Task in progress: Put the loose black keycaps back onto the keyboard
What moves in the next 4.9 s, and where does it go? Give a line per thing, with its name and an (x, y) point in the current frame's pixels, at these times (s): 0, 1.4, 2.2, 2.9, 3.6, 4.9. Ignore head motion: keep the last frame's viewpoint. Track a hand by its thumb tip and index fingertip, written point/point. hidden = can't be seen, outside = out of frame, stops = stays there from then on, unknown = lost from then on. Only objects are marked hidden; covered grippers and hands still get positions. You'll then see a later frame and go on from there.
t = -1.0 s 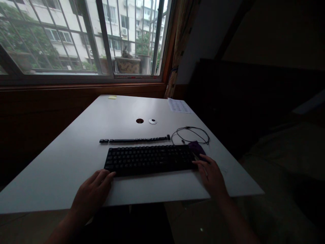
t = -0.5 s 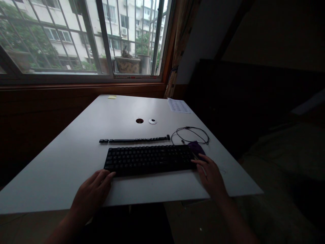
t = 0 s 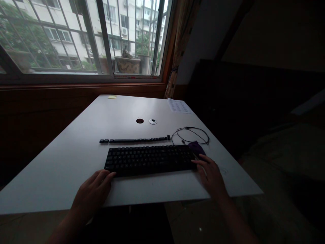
left hand: (108, 181)/(115, 174) (110, 180)/(115, 172) (112, 178)/(112, 167) stops
right hand: (199, 167)/(195, 162) (173, 139)/(172, 134) (200, 164)/(196, 158) (200, 164)/(195, 159) (199, 168)/(196, 164) (199, 167)/(197, 162)

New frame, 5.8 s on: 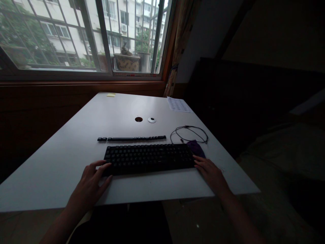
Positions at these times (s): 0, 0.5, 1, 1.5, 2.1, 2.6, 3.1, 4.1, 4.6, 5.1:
left hand: (110, 176)/(110, 165) (110, 176)/(110, 165) (110, 176)/(110, 165) (110, 176)/(110, 165) (110, 176)/(110, 164) (111, 176)/(110, 164) (114, 175)/(112, 163) (116, 174)/(114, 161) (116, 174)/(114, 160) (96, 148)/(96, 146)
right hand: (197, 166)/(194, 164) (197, 166)/(194, 164) (205, 168)/(200, 162) (198, 166)/(194, 160) (198, 165)/(196, 158) (199, 163)/(198, 154) (199, 161)/(198, 153) stops

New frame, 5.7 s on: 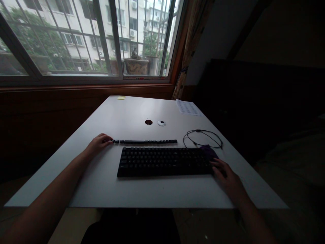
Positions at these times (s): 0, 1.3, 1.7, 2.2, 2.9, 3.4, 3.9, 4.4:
purple cloth: (209, 152) (209, 152) (209, 152) (209, 152) (209, 152) (211, 155) (220, 157) (187, 168)
black keycap: (112, 141) (110, 153) (118, 167) (119, 170) (118, 171) (118, 171) (117, 168) (138, 171)
left hand: (114, 142)/(112, 141) (107, 153)/(109, 151) (116, 169)/(117, 166) (119, 173)/(120, 170) (118, 173)/(118, 172) (118, 173)/(118, 171) (116, 172)/(117, 168) (136, 174)/(136, 170)
right hand: (214, 168)/(214, 159) (214, 168)/(213, 160) (213, 168)/(213, 160) (213, 169)/(212, 160) (212, 169)/(212, 161) (221, 168)/(218, 162) (230, 160)/(232, 159) (195, 165)/(199, 163)

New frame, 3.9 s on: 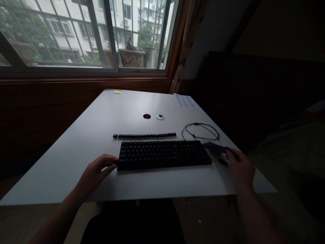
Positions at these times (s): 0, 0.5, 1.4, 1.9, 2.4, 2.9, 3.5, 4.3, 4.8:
purple cloth: (217, 148) (188, 159) (152, 176) (156, 172) (153, 172) (177, 160) stops
black keycap: (117, 163) (139, 164) (145, 168) (141, 166) (142, 167) (120, 165) stops
left hand: (116, 166)/(117, 162) (137, 168)/(137, 163) (144, 172)/(145, 168) (139, 169)/(139, 165) (138, 171)/(138, 168) (118, 169)/(120, 165) (118, 167)/(120, 166) (116, 173)/(122, 168) (115, 175)/(122, 171)
right hand: (228, 151)/(229, 150) (196, 157)/(199, 154) (147, 167)/(146, 166) (151, 159)/(154, 158) (151, 156)/(152, 156) (191, 148)/(193, 148) (191, 150)/(192, 149) stops

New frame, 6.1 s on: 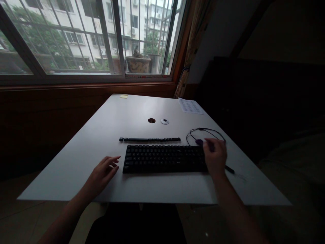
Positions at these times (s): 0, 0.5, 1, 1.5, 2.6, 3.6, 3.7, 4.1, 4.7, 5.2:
black keycap: (121, 139) (121, 139) (121, 139) (119, 138) (122, 141) (129, 159) (130, 162) (130, 167) (131, 168) (132, 170)
left hand: (117, 167)/(121, 158) (118, 142)/(118, 137) (122, 141)/(122, 139) (119, 140)/(120, 138) (123, 146)/(124, 139) (128, 162)/(131, 156) (128, 166)/(131, 161) (129, 170)/(131, 167) (129, 170)/(132, 167) (125, 171)/(128, 163)
right hand: (203, 143)/(203, 141) (131, 178)/(127, 167) (133, 175)/(125, 174) (136, 174)/(126, 169) (137, 175)/(128, 171) (152, 158)/(146, 155) (152, 158)/(146, 156) (152, 160)/(145, 157) (143, 171)/(134, 168) (141, 172)/(132, 168)

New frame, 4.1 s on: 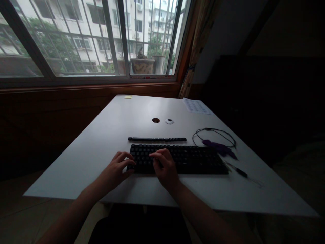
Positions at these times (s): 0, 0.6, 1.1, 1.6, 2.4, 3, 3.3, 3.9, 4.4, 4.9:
left hand: (133, 169)/(135, 166) (133, 170)/(136, 167) (129, 171)/(132, 162) (129, 171)/(131, 163) (129, 171)/(131, 161) (129, 172)/(130, 161) (129, 172)/(131, 162) (127, 171)/(129, 163) (128, 141)/(129, 137) (128, 140)/(127, 138)
right hand: (157, 159)/(150, 157) (147, 171)/(138, 168) (145, 172)/(136, 167) (143, 175)/(135, 167) (144, 178)/(136, 169) (142, 178)/(137, 172) (143, 177)/(137, 172) (143, 177)/(137, 173) (146, 177)/(142, 178) (150, 171)/(146, 173)

